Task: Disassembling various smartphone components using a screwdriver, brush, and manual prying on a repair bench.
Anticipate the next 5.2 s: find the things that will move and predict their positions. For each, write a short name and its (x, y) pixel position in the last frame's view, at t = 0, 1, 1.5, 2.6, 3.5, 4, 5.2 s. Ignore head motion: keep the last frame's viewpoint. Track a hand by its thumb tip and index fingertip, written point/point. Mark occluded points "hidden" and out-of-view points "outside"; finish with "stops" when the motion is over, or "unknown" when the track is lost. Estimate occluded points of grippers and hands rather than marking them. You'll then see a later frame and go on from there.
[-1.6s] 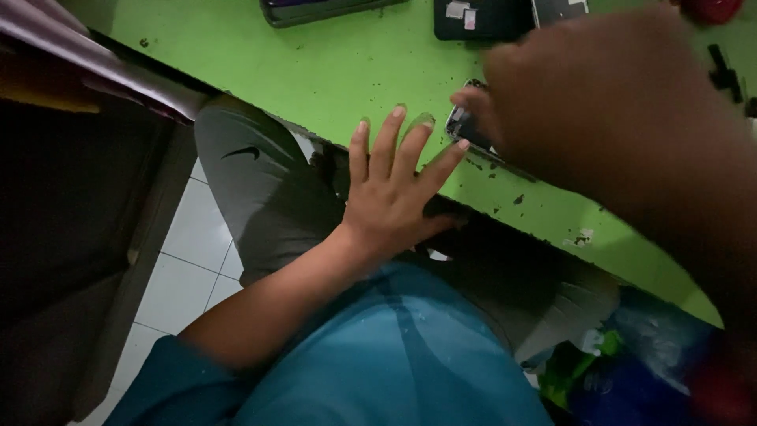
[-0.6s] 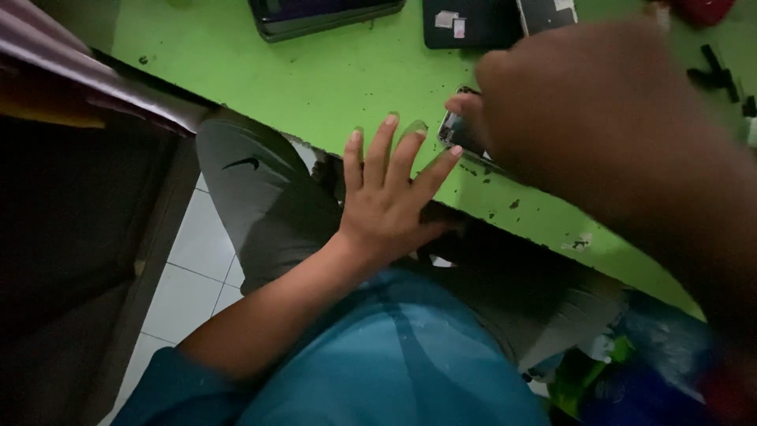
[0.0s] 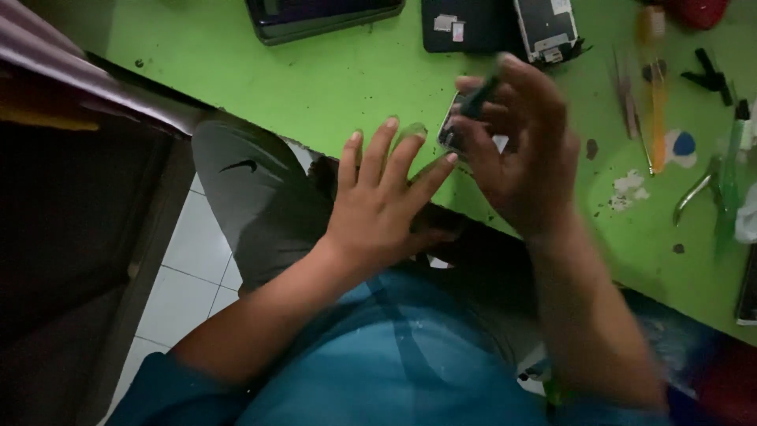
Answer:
teal precision screwdriver: (479, 96) (529, 105) (500, 116) (530, 99) (523, 103) (525, 104) hidden
left hand: (458, 235)/(451, 156) (451, 153)/(437, 116) (451, 154)/(438, 117) (450, 155)/(438, 117) (450, 152)/(437, 117) (450, 151)/(440, 120) (438, 159)/(456, 78)
right hand: (460, 113)/(508, 68) (495, 122)/(574, 99) (474, 138)/(530, 116) (514, 109)/(577, 88) (513, 111)/(572, 91) (519, 107)/(581, 94) (552, 114)/(553, 117)

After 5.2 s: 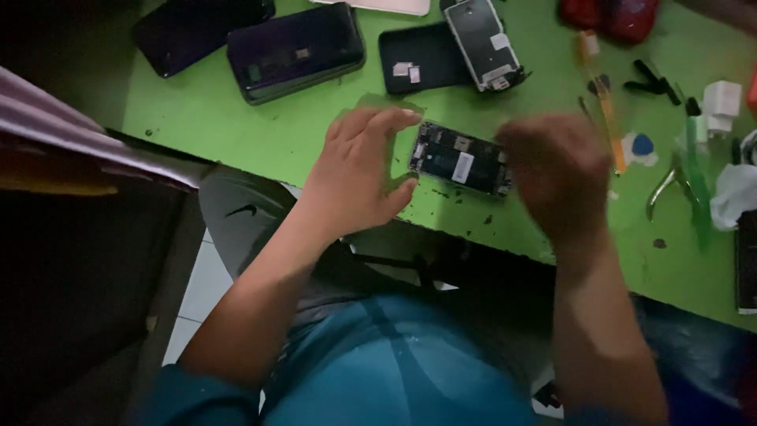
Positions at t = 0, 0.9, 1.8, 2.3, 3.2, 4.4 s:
left hand: (409, 184)/(410, 114) (415, 178)/(407, 111) (416, 177)/(409, 113) (416, 178)/(407, 111) (418, 177)/(407, 113) (417, 177)/(431, 121)
right hand: (504, 133)/(506, 135) (447, 171)/(448, 166) (447, 171)/(451, 164) (439, 173)/(447, 166) (433, 179)/(444, 186) (429, 187)/(435, 187)

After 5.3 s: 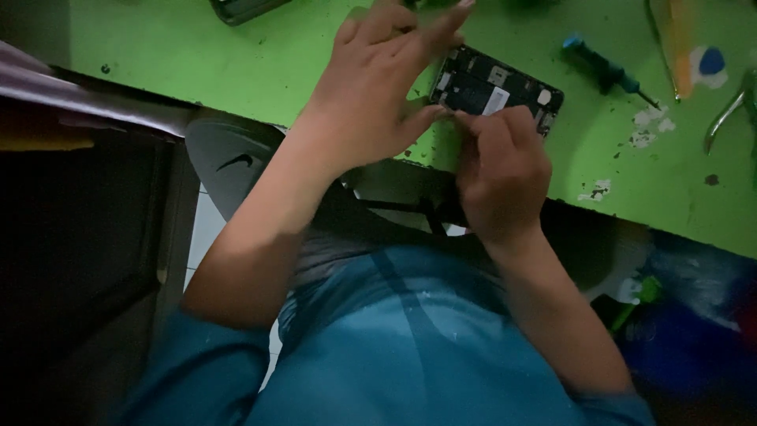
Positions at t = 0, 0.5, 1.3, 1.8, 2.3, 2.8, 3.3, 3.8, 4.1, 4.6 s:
opened phone body with exposed battery: (496, 95) (499, 97) (499, 97) (499, 97) (501, 102) (536, 101) (536, 101) (526, 105) (536, 104) (536, 104)
phone display assembly with metal backplate: outside outside outside outside outside (520, 33) (446, 75) (406, 35) (395, 64) (412, 85)
metal tweezers: hidden (469, 104) (619, 53) (658, 27) (663, 55) stops
left hand: (442, 113)/(462, 5) (446, 95)/(458, 55) outside outside (457, 132)/(485, 32) (494, 115)/outside (452, 135)/(458, 10) (420, 40)/outside (423, 81)/outside (438, 158)/(466, 56)
right hand: (465, 123)/(470, 130) (482, 118)/(488, 118) (629, 43)/(635, 50) (676, 24)/outside outside (496, 118)/outside (438, 133)/outside (467, 140)/(491, 95) (434, 135)/(456, 116) (461, 122)/(487, 120)

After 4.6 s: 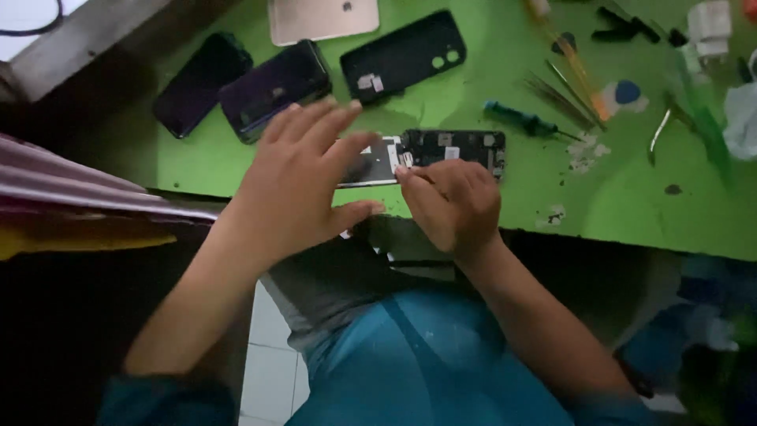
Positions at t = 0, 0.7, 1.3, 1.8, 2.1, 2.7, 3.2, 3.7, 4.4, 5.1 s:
phone display assembly with metal backplate: (355, 162) (365, 164) (378, 162) (384, 158) (386, 160) (387, 159) (386, 163) (387, 162) (392, 158) (345, 136)
left hand: (378, 208)/(376, 138) (369, 191)/(404, 149) (373, 188)/(418, 145) (381, 174)/(412, 138) (384, 180)/(411, 138) (383, 179)/(408, 137) (374, 173)/(384, 144) (372, 170)/(383, 145) (372, 154)/(382, 143) (392, 166)/(334, 104)
right hand: (402, 180)/(413, 175) (402, 172)/(407, 177) (458, 160)/(451, 140) (445, 177)/(435, 132) (444, 175)/(434, 133) (445, 175)/(430, 135) (432, 172)/(424, 134) (437, 165)/(427, 135) (404, 187)/(427, 165) (381, 171)/(396, 182)

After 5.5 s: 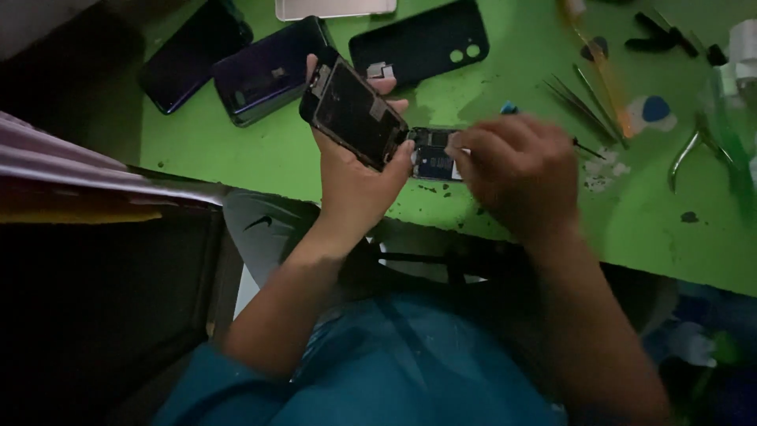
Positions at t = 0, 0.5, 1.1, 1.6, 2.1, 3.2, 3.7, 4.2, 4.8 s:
phone display assembly with metal backplate: (354, 110) (369, 120) (367, 119) (371, 122) (379, 111) (373, 114) (373, 120) (392, 119) (400, 118)
left hand: (412, 143)/(321, 71) (421, 147)/(325, 78) (428, 149)/(374, 107) (421, 143)/(391, 108) (428, 139)/(398, 92) (414, 134)/(384, 96) (416, 133)/(370, 91) (420, 136)/(372, 87) (420, 135)/(386, 85)
right hand: (451, 145)/(463, 139) (459, 152)/(462, 136) (451, 154)/(445, 131) (452, 155)/(443, 126) (451, 159)/(446, 125) (454, 157)/(448, 131) (452, 167)/(453, 134) (451, 166)/(452, 138) (444, 172)/(441, 133)

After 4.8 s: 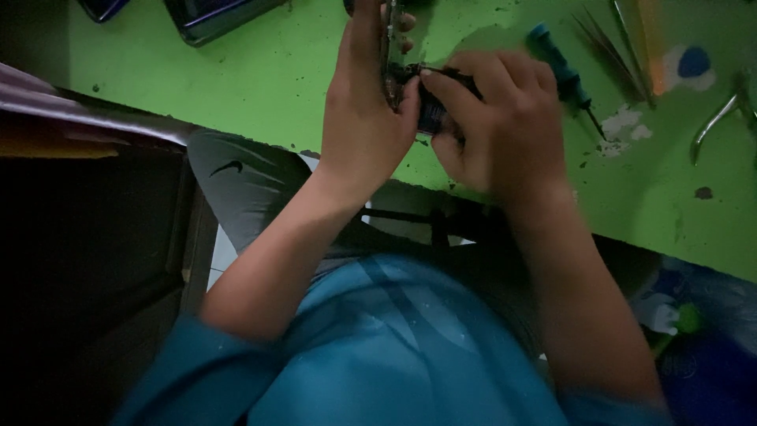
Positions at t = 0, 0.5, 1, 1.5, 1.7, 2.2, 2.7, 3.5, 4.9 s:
phone display assembly with metal backplate: (389, 47) (361, 48) (350, 45) (349, 55) (348, 58) (346, 56) (350, 53) (356, 54) (369, 51)
left hand: (412, 73)/outside (410, 82)/(380, 32) (405, 105)/(392, 34) (410, 134)/outside (407, 135)/(398, 38) (412, 129)/(386, 26) (411, 97)/(396, 43) (411, 88)/(397, 45) (410, 82)/(378, 24)
right hand: (437, 122)/(438, 72) (454, 112)/(427, 69) (450, 116)/(429, 69) (450, 114)/(436, 71) stops

